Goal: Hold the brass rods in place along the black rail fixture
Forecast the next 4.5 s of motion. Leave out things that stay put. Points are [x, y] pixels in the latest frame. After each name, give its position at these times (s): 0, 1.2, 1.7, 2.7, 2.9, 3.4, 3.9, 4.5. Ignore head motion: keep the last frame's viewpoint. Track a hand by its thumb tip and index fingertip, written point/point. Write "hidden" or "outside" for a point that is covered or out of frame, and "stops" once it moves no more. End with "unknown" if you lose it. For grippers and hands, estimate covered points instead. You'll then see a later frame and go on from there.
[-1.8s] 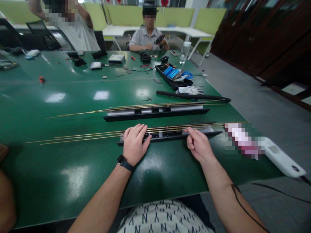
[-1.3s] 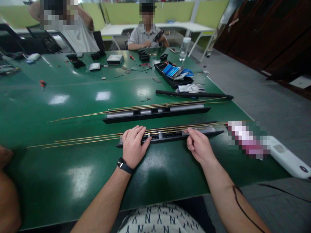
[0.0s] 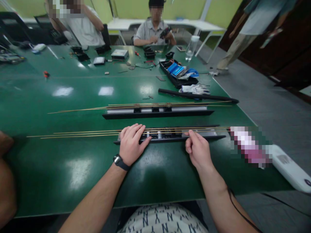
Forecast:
thin brass rod: [132, 135] [143, 133] [147, 133] [156, 133] [162, 132] [165, 133] [171, 132] [174, 132]
right hand: [190, 129]/[186, 134] [197, 128]/[195, 133] [200, 127]/[199, 132] [203, 126]/[201, 131] [208, 126]/[208, 132] [207, 127]/[206, 132] [206, 128]/[206, 132] [209, 128]/[209, 132]

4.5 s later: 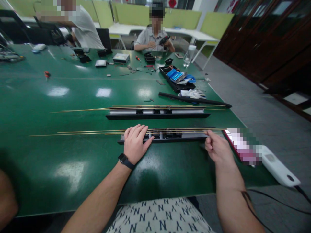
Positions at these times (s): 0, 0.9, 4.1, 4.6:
thin brass rod: [175, 133] [187, 132] [228, 123] [184, 116]
right hand: [207, 129]/[207, 133] [212, 128]/[213, 133] [248, 122]/[254, 122] [183, 115]/[181, 113]

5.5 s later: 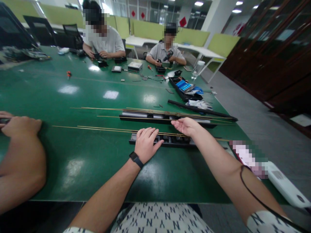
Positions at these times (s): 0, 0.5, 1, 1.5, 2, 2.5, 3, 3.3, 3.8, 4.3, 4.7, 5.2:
right hand: [178, 121]/[172, 119] [174, 120]/[168, 121] [174, 119]/[168, 121] [175, 118]/[168, 121] [174, 118]/[168, 122] [172, 118]/[167, 122] [175, 116]/[174, 117] [199, 115]/[196, 117] [218, 137]/[215, 137] [201, 136]/[196, 140] [198, 136]/[192, 139] [199, 136]/[195, 139]

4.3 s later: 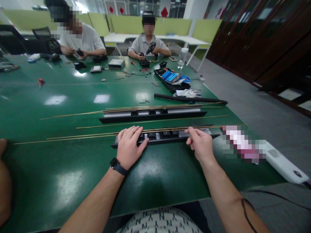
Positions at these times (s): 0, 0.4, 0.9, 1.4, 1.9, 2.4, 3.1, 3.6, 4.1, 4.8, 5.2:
long thin brass rod: [133, 133] [131, 134] [130, 133] [137, 132] [141, 131] [143, 132] [147, 131] [152, 131] [157, 131] [155, 131] [145, 132]
right hand: [189, 126]/[185, 131] [185, 127]/[181, 131] [186, 127]/[184, 130] [194, 125]/[193, 130] [192, 125]/[192, 130] [191, 126]/[189, 130] [193, 125]/[192, 130] [197, 124]/[196, 130] [202, 125]/[201, 128] [202, 125]/[201, 128] [191, 126]/[190, 130]

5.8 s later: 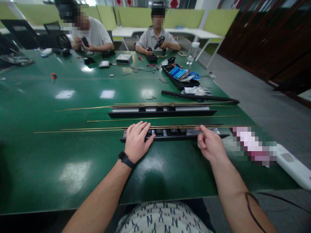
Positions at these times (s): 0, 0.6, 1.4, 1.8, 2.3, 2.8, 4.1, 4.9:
long thin brass rod: [150, 129] [147, 128] [145, 129] [142, 129] [141, 130] stops

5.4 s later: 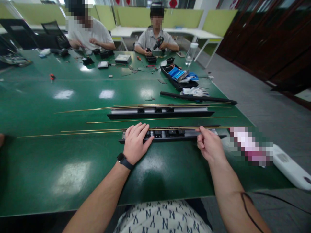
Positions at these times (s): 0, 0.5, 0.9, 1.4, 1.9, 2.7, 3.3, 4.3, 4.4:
long thin brass rod: [140, 131] [140, 131] [142, 131] [143, 131] [143, 131] [147, 131] [148, 130] stops
right hand: [199, 125]/[197, 129] [201, 125]/[199, 130] [202, 125]/[200, 129] [202, 125]/[200, 129] [202, 126]/[201, 129] [206, 124]/[205, 129] stops

